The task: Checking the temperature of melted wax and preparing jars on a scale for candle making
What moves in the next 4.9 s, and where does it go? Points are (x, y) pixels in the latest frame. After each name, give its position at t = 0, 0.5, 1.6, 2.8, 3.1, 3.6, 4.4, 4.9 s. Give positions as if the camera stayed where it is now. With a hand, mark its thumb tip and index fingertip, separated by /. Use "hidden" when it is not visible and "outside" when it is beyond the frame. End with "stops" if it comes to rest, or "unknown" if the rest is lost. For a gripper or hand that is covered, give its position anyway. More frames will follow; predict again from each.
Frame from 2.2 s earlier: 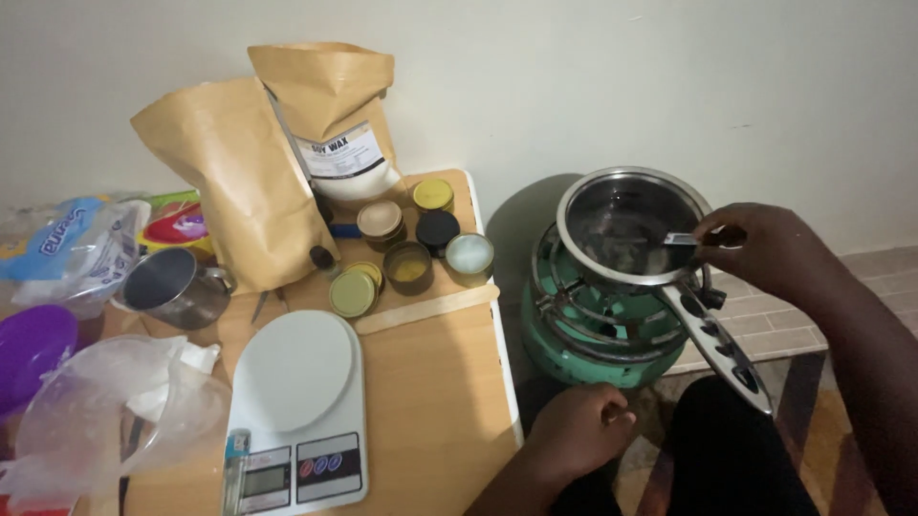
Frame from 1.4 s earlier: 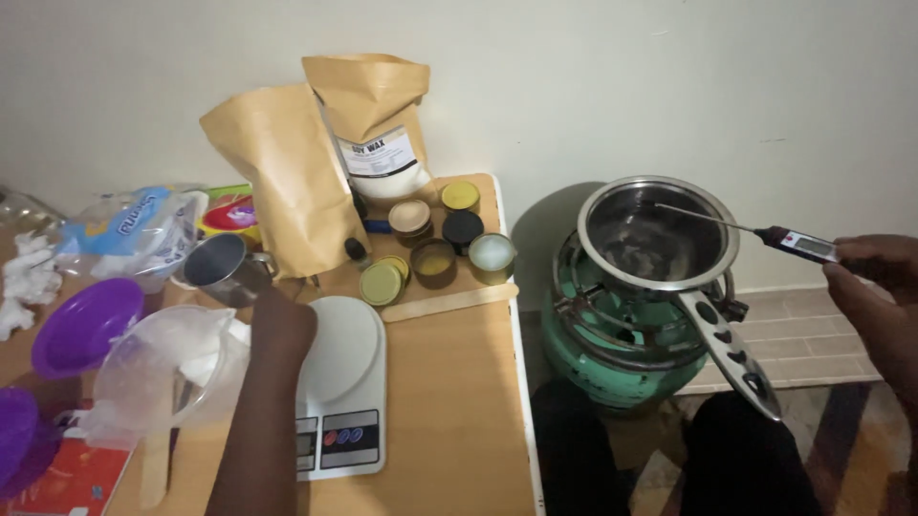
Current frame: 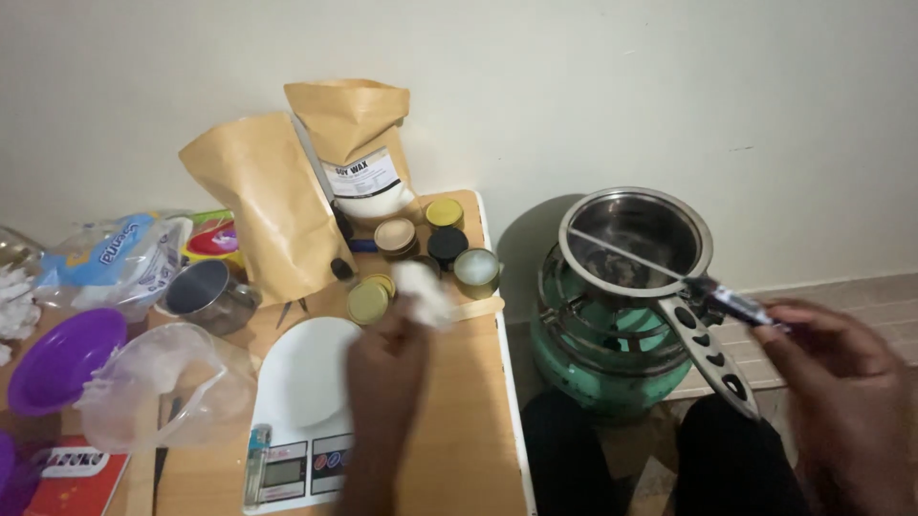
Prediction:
digital probe thermometer: (709, 291) (535, 350) (537, 373) (442, 434) stops
white tissue: (422, 292) (505, 326) (507, 340) (534, 354) (554, 368) (568, 376) (590, 425) (596, 408)
left hand: (420, 324)/(427, 310) (490, 342)/(493, 317) (494, 359)/(488, 353) (511, 363)/(509, 358) (553, 395)/(554, 400) (568, 392)/(571, 388) (545, 386)/(545, 383) (546, 394)/(546, 357)
right hand: (759, 333)/(775, 314) (580, 385)/(574, 358) (580, 389)/(569, 375) (564, 425)/(559, 422) (563, 403)/(563, 356) (590, 405)/(587, 407) (611, 395)/(585, 373) (630, 374)/(618, 379)

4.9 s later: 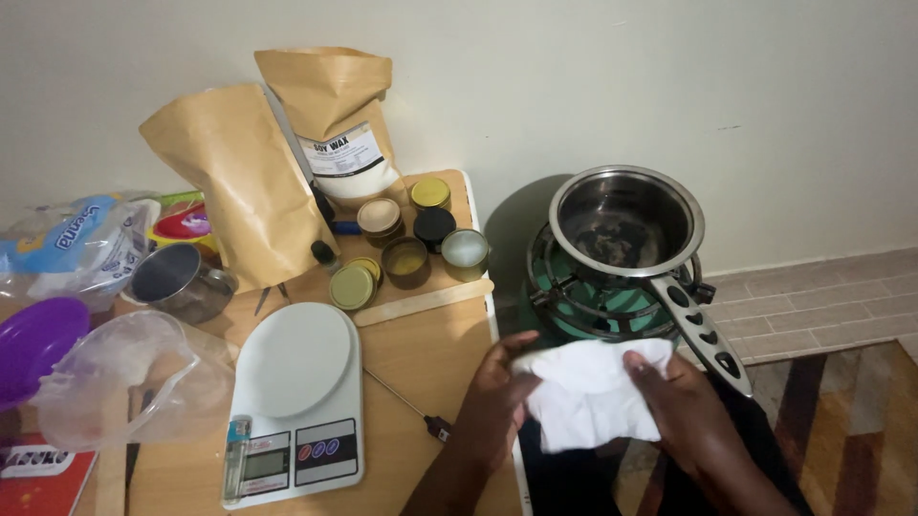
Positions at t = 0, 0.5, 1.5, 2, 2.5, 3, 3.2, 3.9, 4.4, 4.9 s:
digital probe thermometer: (436, 426) (436, 426) (446, 431) (532, 418) (578, 420) (551, 414) (549, 409) (583, 445) (541, 411) (570, 428)
white tissue: (594, 393) (559, 395) (567, 410) (586, 397) (606, 381) (585, 354) (589, 352) (658, 305) (561, 360) (651, 318)
left hand: (540, 379)/(539, 342) (533, 373)/(567, 368) (450, 406)/(422, 450) (544, 430)/(526, 437) (604, 435)/(593, 421) (595, 415)/(580, 428) (586, 417)/(582, 419) (622, 484)/(622, 456) (582, 437)/(571, 425) (600, 463)/(572, 457)
right hand: (625, 357)/(612, 362) (566, 407)/(552, 362) (585, 390)/(542, 384) (614, 374)/(555, 356) (596, 378)/(551, 377) (574, 356)/(551, 362) (586, 349)/(557, 358) (645, 316)/(635, 342) (556, 365)/(527, 384) (638, 316)/(605, 333)

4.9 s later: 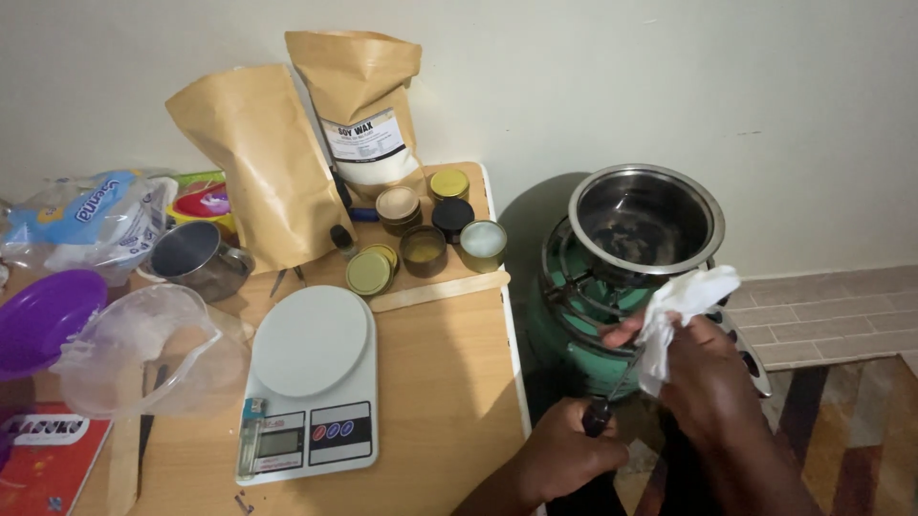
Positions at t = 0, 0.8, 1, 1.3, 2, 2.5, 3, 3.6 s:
digital probe thermometer: (597, 416) (557, 409) (541, 379) (525, 365) (547, 354) (534, 359) (306, 305) hidden
white tissue: (677, 312) (552, 376) (540, 383) (573, 402) (562, 379) (567, 379) (433, 419) (413, 406)
left hand: (620, 455)/(593, 447) (508, 367)/(570, 359) (490, 358)/(544, 356) (504, 339)/(531, 344) (529, 354)/(565, 332) (523, 348)/(546, 342) (323, 327)/(315, 302) (295, 320)/(275, 305)
right hand: (664, 311)/(629, 327) (572, 394)/(552, 371) (552, 413)/(539, 387) (592, 401)/(566, 397) (563, 385)/(553, 368) (579, 377)/(571, 361) (467, 461)/(456, 408) (461, 469)/(437, 433)

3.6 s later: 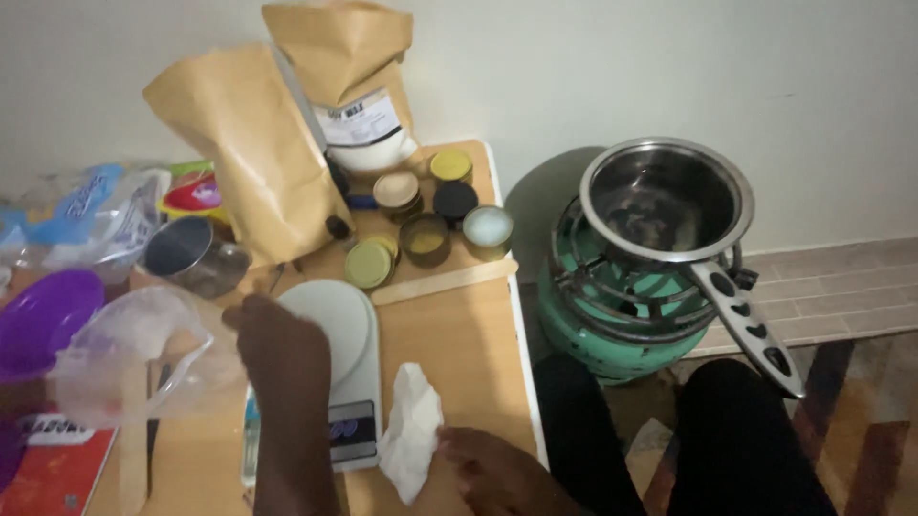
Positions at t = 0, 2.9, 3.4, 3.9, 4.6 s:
round candle tin with white wax: (399, 202) (445, 274) (490, 451) (487, 479) outside
rose-gold tin lid: (394, 188) (433, 268) (475, 450) (249, 459) (176, 472)
clear lighter with teal top: (251, 437) (251, 437) (251, 437) (251, 437) (246, 471)
left hand: (294, 326)/(272, 311) (459, 288)/(416, 291) (511, 472)/(464, 420) (292, 454)/(238, 439) (170, 483)/(184, 459)
right hand: (469, 478)/(444, 440) (494, 404)/(529, 398) (496, 449)/(492, 404) unknown

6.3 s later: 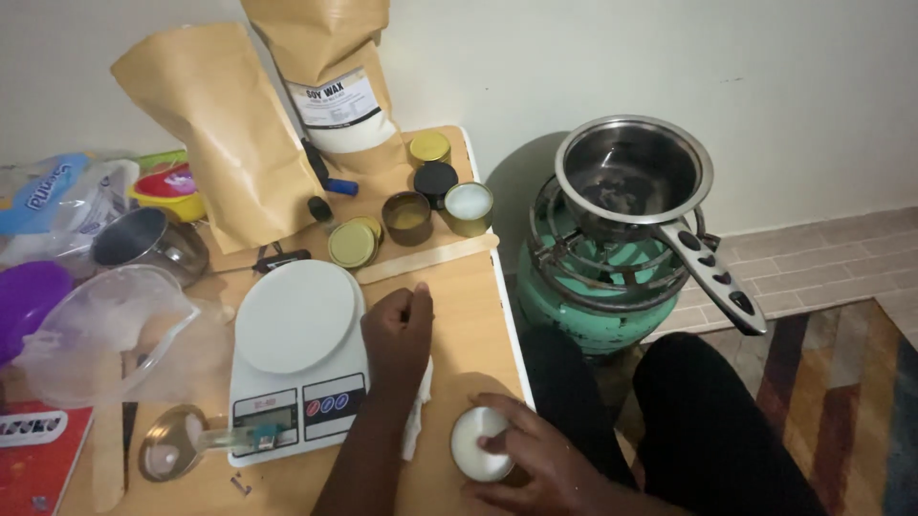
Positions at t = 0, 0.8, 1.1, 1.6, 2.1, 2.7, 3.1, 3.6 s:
white tissue: (419, 404) (419, 404) (419, 404) (419, 404) (419, 404) (419, 404) (417, 435) (416, 472)
left hand: (421, 288)/(409, 331) (421, 287)/(423, 324) (421, 284)/(427, 319) (418, 283)/(429, 317) (416, 284)/(427, 314) (417, 284)/(425, 316) (431, 330)/(423, 351) (432, 482)/(436, 456)
right hand: (469, 493)/(480, 448) (468, 484)/(461, 441) (465, 481)/(490, 437) (475, 477)/(471, 463) (471, 475)/(468, 443) (608, 437)/(586, 420) (480, 468)/(477, 407) (464, 493)/(479, 456)

